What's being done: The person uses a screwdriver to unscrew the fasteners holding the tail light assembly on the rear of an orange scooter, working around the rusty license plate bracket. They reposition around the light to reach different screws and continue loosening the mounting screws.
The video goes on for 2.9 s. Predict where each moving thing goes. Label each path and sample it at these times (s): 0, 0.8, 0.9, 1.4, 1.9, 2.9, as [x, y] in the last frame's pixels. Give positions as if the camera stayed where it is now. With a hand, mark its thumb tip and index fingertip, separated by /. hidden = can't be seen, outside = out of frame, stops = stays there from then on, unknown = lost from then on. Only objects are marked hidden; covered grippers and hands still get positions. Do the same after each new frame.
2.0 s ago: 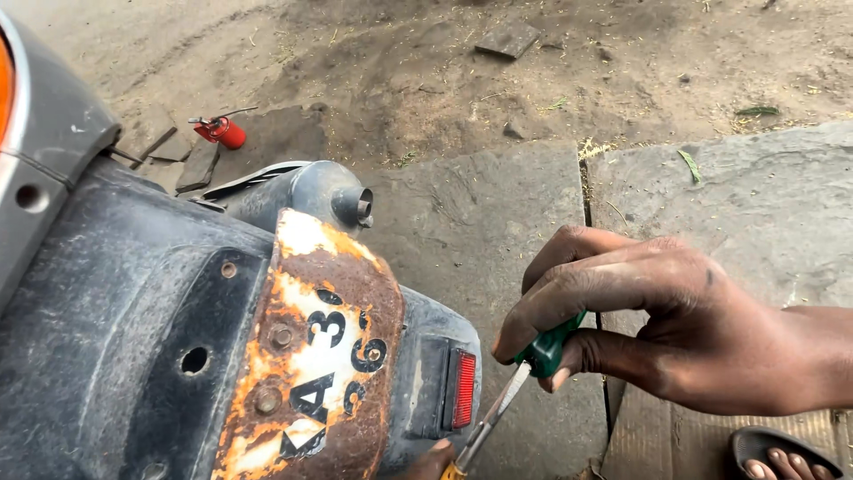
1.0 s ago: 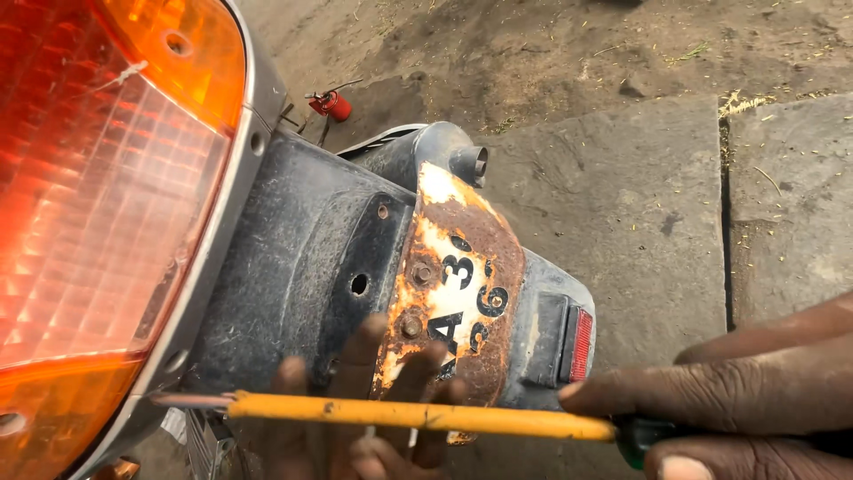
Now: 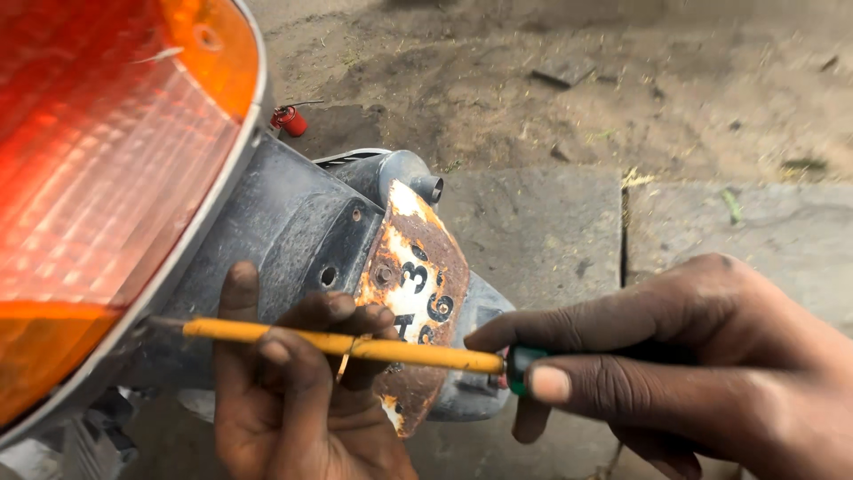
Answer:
screwdriver with green handle and yellow shaft: [440, 356] [338, 341] [328, 355] [351, 365] [362, 358] [362, 370]
left hand: [272, 339]/[246, 275] [166, 331]/[188, 266] [162, 341]/[192, 268] [165, 354]/[190, 278] [150, 390]/[190, 314] [95, 430]/[156, 386]
right hand: [551, 382]/[507, 347] [474, 406]/[416, 331] [476, 426]/[408, 336] [541, 358]/[451, 339] [506, 380]/[466, 311] [527, 330]/[503, 287]

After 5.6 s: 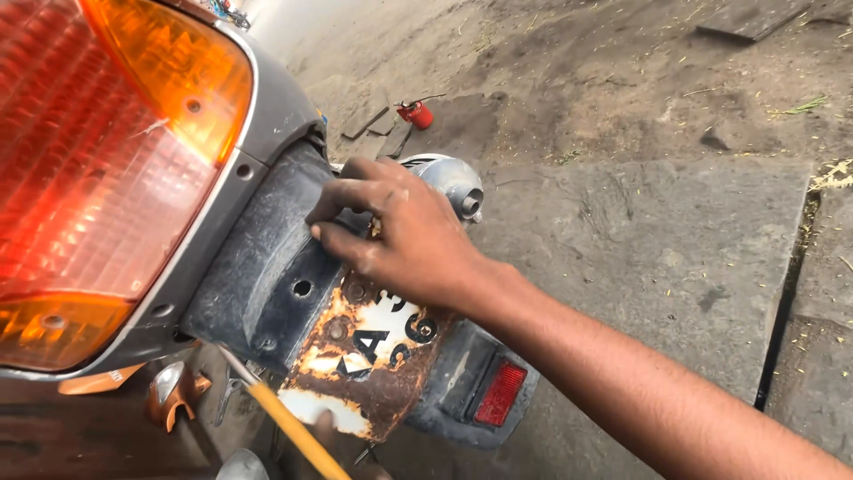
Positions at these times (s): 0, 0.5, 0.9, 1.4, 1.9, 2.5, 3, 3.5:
screwdriver with green handle and yellow shaft: hidden [238, 453] [215, 454] [194, 456] [178, 458] [211, 417] hidden hidden
right hand: [323, 240]/[328, 232] [343, 240]/[347, 226] [344, 232]/[346, 219] [349, 234]/[349, 224] [345, 239]/[347, 228] [349, 242]/[350, 233] [332, 265]/[333, 250] [300, 387]/[343, 346]

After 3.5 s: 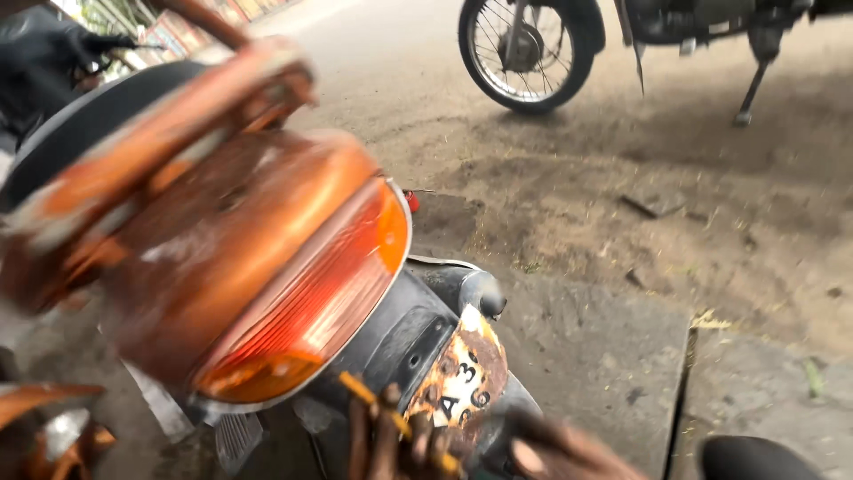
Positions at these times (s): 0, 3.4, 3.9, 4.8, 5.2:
screwdriver with green handle and yellow shaft: hidden [373, 407] [387, 409] [457, 400] [463, 391]
right hand: [506, 410]/[496, 390] [438, 472]/[383, 418] [430, 466]/[387, 424] [532, 451]/[534, 413] [535, 439]/[536, 390]

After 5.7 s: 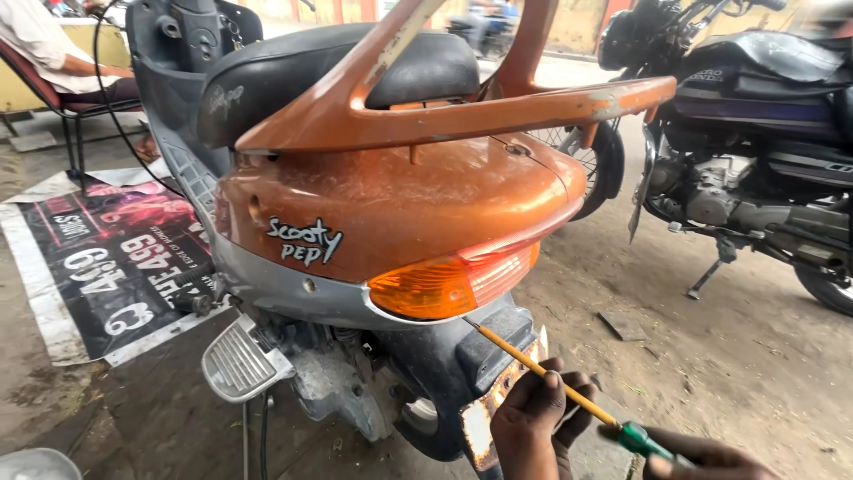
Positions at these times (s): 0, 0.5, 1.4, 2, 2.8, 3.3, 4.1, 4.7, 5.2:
screwdriver with green handle and yellow shaft: [593, 409] [596, 413] [596, 418] [607, 408] [598, 414] [603, 408] [586, 432] [592, 432] [576, 443]
left hand: [557, 376]/[558, 364] [553, 373]/[556, 363] [539, 364]/[552, 360] [542, 358]/[553, 352] [545, 362]/[553, 355] [543, 363]/[553, 355] [539, 372]/[545, 358] [537, 381]/[544, 364] [534, 381]/[538, 367]
right hand: [648, 468]/[638, 421] [674, 449]/[668, 416] outside/[658, 439] outside/[662, 437] outside/[668, 445] outside/[672, 437] outside/[646, 471] outside/[641, 428] outside/[618, 438]

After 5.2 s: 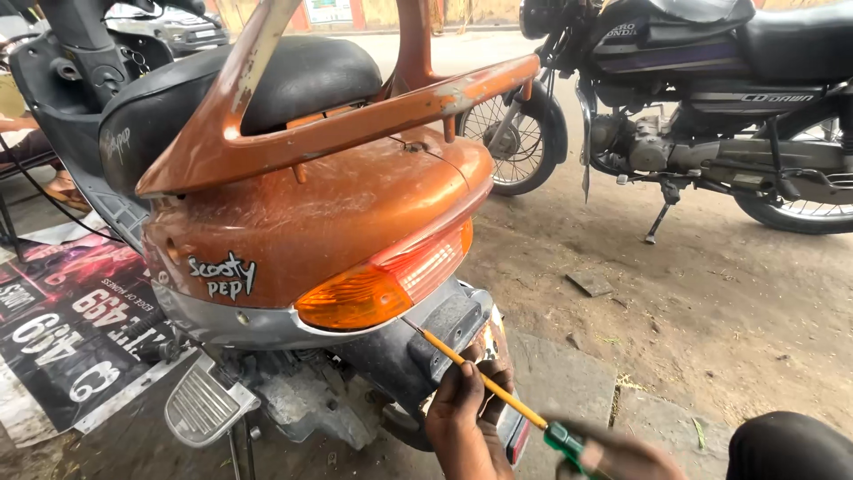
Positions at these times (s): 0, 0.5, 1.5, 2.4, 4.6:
screwdriver with green handle and yellow shaft: [525, 411] [514, 403] [523, 414] [518, 407] [537, 438]
left hand: [470, 360]/[475, 345] [470, 366]/[475, 353] [492, 380]/[494, 361] [494, 378]/[495, 364] [502, 398]/[507, 386]
right hand: [577, 451]/[571, 397] [576, 463]/[560, 407] [557, 460]/[553, 422] [554, 456]/[547, 401] unknown

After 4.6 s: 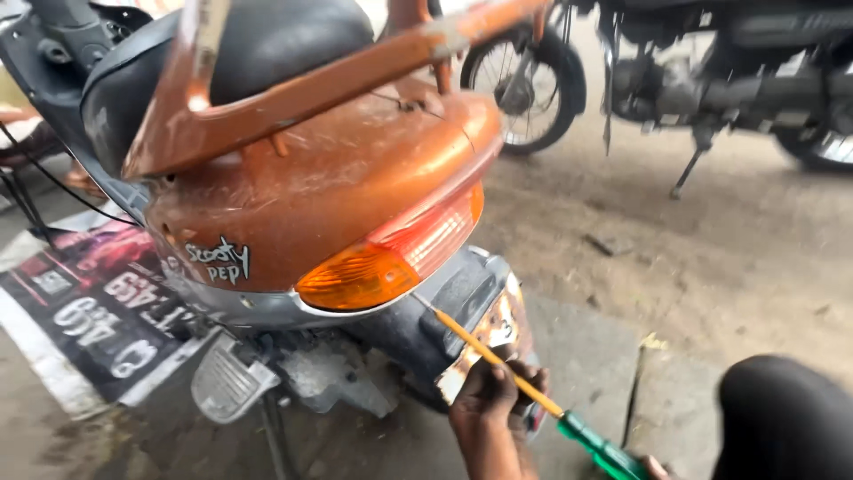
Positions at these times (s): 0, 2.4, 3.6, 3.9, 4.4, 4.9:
screwdriver with green handle and yellow shaft: [544, 401] [453, 376] [545, 332] [541, 337] stops
left hand: [507, 362]/[512, 349] [392, 373]/[406, 367] [480, 322]/[484, 314] [486, 322]/[483, 311] [497, 318]/[487, 300] [495, 319]/[484, 297]

